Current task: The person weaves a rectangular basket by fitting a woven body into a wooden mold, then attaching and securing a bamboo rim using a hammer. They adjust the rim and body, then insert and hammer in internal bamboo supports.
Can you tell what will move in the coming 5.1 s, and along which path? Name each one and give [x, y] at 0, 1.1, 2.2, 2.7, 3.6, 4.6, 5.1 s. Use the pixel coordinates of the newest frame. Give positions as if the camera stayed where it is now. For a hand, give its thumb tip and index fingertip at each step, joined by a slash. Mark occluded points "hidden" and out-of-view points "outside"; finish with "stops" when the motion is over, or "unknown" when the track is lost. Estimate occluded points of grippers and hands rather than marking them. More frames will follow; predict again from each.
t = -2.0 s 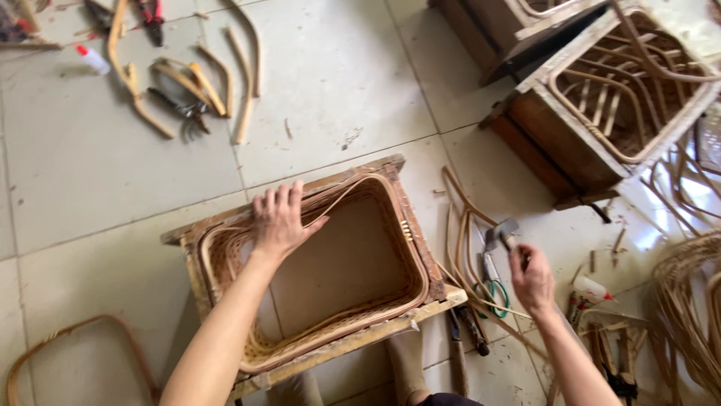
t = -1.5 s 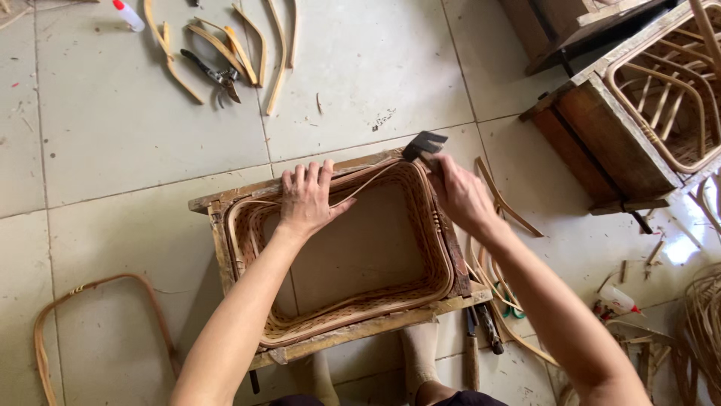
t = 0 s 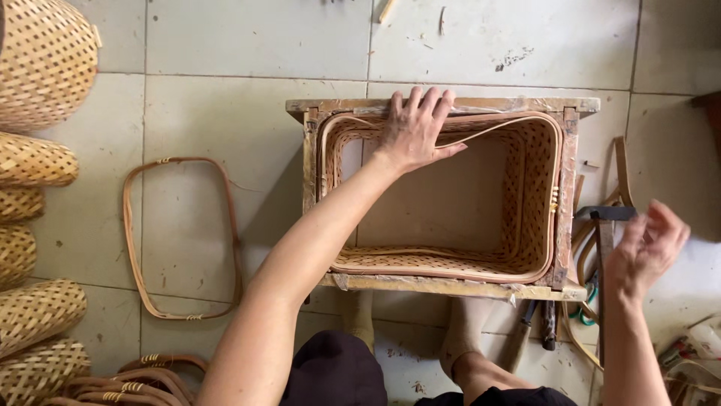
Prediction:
wooden mold with woven basket and rim: [442, 198] [432, 200] [422, 194] [423, 191] [442, 190] [431, 195] [438, 189]
left hand: [464, 146]/[446, 90] [468, 143]/[443, 101] [450, 252]/[446, 244] [449, 248]/[448, 242] [446, 285]/[444, 243] [422, 281]/[422, 245] [331, 240]/[326, 240]
right hand: [632, 222]/[633, 212] [400, 257]/[413, 251] [535, 263]/[540, 257] [530, 267]/[539, 262] [334, 186]/[338, 192] [353, 190]/[348, 185] [429, 248]/[415, 237]

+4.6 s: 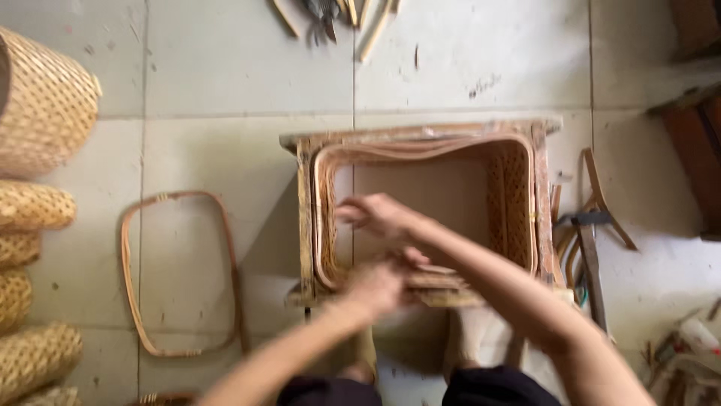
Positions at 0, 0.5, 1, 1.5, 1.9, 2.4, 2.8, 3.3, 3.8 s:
left hand: [417, 297]/[416, 261] [327, 260]/[322, 260] [418, 309]/[417, 257] [442, 305]/[435, 260] [441, 305]/[436, 263] [436, 305]/[433, 254] [435, 304]/[435, 260] stops
right hand: [346, 211]/[341, 205] [422, 264]/[408, 254] [381, 231]/[372, 224] [326, 200]/[327, 206] [320, 202]/[328, 207] [421, 212]/[413, 201] [515, 292]/[510, 271] [533, 284]/[516, 273] [479, 276]/[461, 262]

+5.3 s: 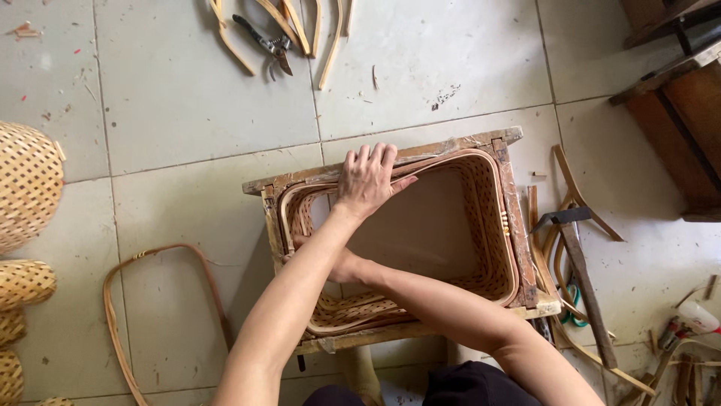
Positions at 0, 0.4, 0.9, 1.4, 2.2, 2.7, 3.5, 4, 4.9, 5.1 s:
wooden mold with woven basket and rim: [399, 240] [398, 243] [379, 251] [345, 224] [360, 274] [344, 273] [358, 265] [359, 266] stops
dark-bladed knife with wooden handle: [520, 354] [520, 354] [520, 354] [520, 354] [520, 354] [520, 354] [505, 398] outside outside outside
bent bamboo support strip: hidden hidden hidden [575, 314] [550, 318] [537, 286] hidden hidden hidden hidden
left hand: [416, 178]/[388, 148] [427, 289]/[405, 239] [393, 303]/[420, 287] [396, 338]/[410, 302] [437, 356]/[434, 334] [432, 346]/[431, 327] [455, 294]/[456, 285] [486, 308]/[470, 276] [485, 305]/[461, 276] [485, 305]/[463, 275]
right hand: [295, 263]/[303, 257] [434, 258]/[422, 239] [509, 334]/[515, 302] [576, 344]/[579, 334] [572, 350]/[571, 341] [542, 314]/[548, 300] [639, 373]/[647, 356] [481, 360]/[490, 353] [473, 343]/[473, 336] [477, 346]/[470, 338]

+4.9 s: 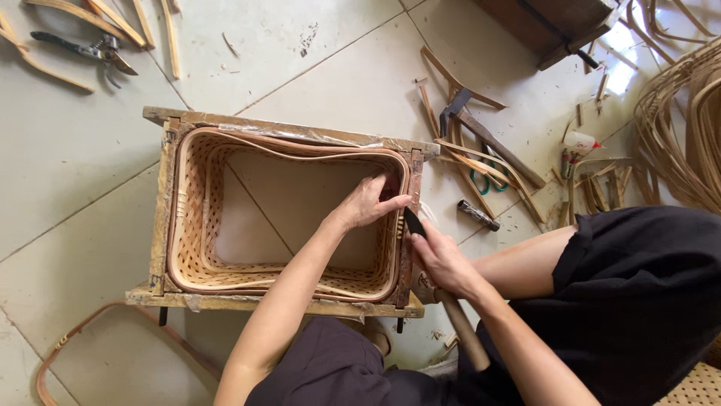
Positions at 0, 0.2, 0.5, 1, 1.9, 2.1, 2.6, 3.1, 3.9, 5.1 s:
dark-bladed knife with wooden handle: [443, 288] [443, 287] [446, 326] [435, 344] [641, 257] [505, 256] [460, 227] stops
left hand: [409, 200]/[385, 191] [408, 199]/[386, 190] [396, 223]/[389, 216] [405, 255]/[395, 252] [391, 279]/[382, 273] [387, 276]/[379, 272] [393, 276]/[385, 268] [317, 210]/[312, 200] [192, 153]/[191, 146] [197, 136]/[192, 133]
right hand: [413, 236]/[412, 232] [417, 236]/[411, 235] [420, 272]/[423, 266] [410, 281]/[417, 281] [547, 223]/[541, 232] [480, 232]/[483, 231] [496, 216]/[499, 215] [577, 191]/[567, 187] [364, 155]/[351, 134] [277, 151]/[283, 133]

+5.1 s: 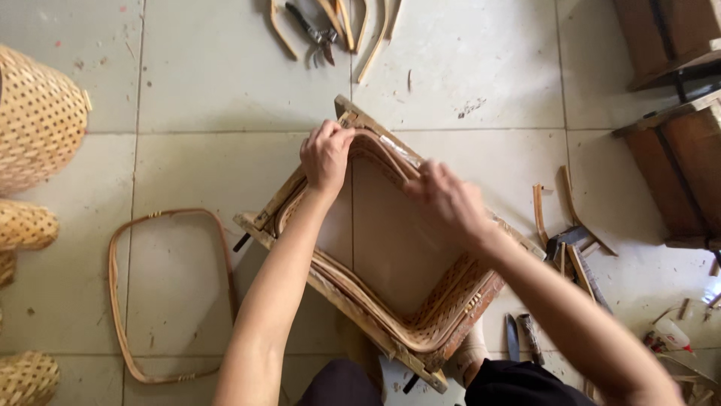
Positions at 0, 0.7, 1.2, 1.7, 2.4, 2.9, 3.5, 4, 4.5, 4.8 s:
wooden mold with woven basket and rim: [381, 242] [362, 225] [362, 225] [362, 225] [362, 225] [369, 220] [383, 234] stops
bent bamboo support strip: [394, 164] [433, 206] [422, 199] [413, 212] [409, 207] [407, 186] stops
bent bamboo support strip: hidden hidden hidden hidden hidden [557, 264] [584, 134] [405, 258] [398, 256] [390, 250]
left hand: [351, 137]/[349, 133] [462, 250]/[465, 232] [450, 232]/[451, 228] [436, 229]/[432, 230] [438, 220]/[432, 229] [439, 302]/[431, 287] [438, 299]/[439, 285] [434, 286]/[431, 277] [426, 285]/[426, 281] [420, 277]/[423, 281]
right hand: [414, 188]/[426, 177] [354, 107]/[370, 127] [347, 129]/[355, 120] [350, 160]/[349, 152] [346, 170]/[339, 155] [567, 206]/[563, 205] [576, 119]/[571, 121] [316, 161]/[327, 162] [316, 180]/[329, 165] [330, 187]/[329, 174]

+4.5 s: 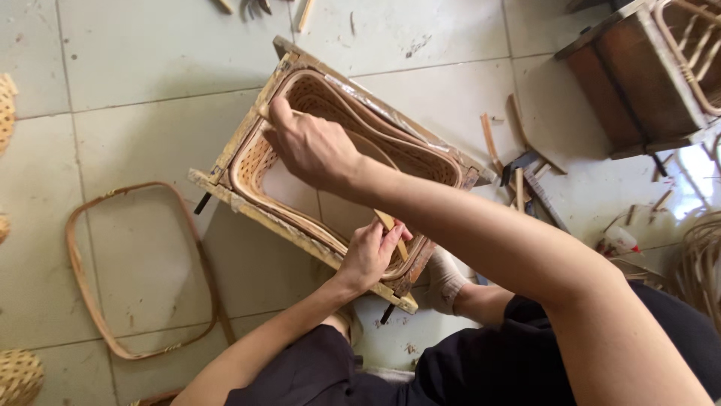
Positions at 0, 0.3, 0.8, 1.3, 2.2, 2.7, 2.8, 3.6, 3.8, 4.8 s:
wooden mold with woven basket and rim: [344, 178] [344, 178] [344, 178] [344, 178] [364, 165] [396, 159] [395, 154] [386, 162] [387, 157] [375, 159]
hammer with wooden handle: [539, 192] [539, 192] [539, 192] [539, 192] [539, 192] [539, 192] [554, 187] [563, 207] [527, 199] [522, 83]
bent bamboo support strip: [366, 203] [361, 202] [356, 207] [363, 198] [372, 165] stops
left hand: [398, 230]/[399, 227] [392, 224]/[397, 229] [384, 222]/[388, 223] [385, 213]/[388, 219] [331, 250]/[346, 217] [396, 257]/[395, 223] [396, 253]/[393, 219] [396, 252]/[391, 219] [397, 252]/[392, 219] [395, 110]/[379, 76]
right hand: [272, 135]/[285, 118] [294, 148]/[292, 134] [297, 169]/[293, 158] [293, 169]/[279, 146] [454, 217]/[444, 215] [519, 190]/[525, 171] [539, 200]/[549, 189] [534, 230]/[538, 222] [507, 233]/[516, 214] [496, 128]/[503, 117]

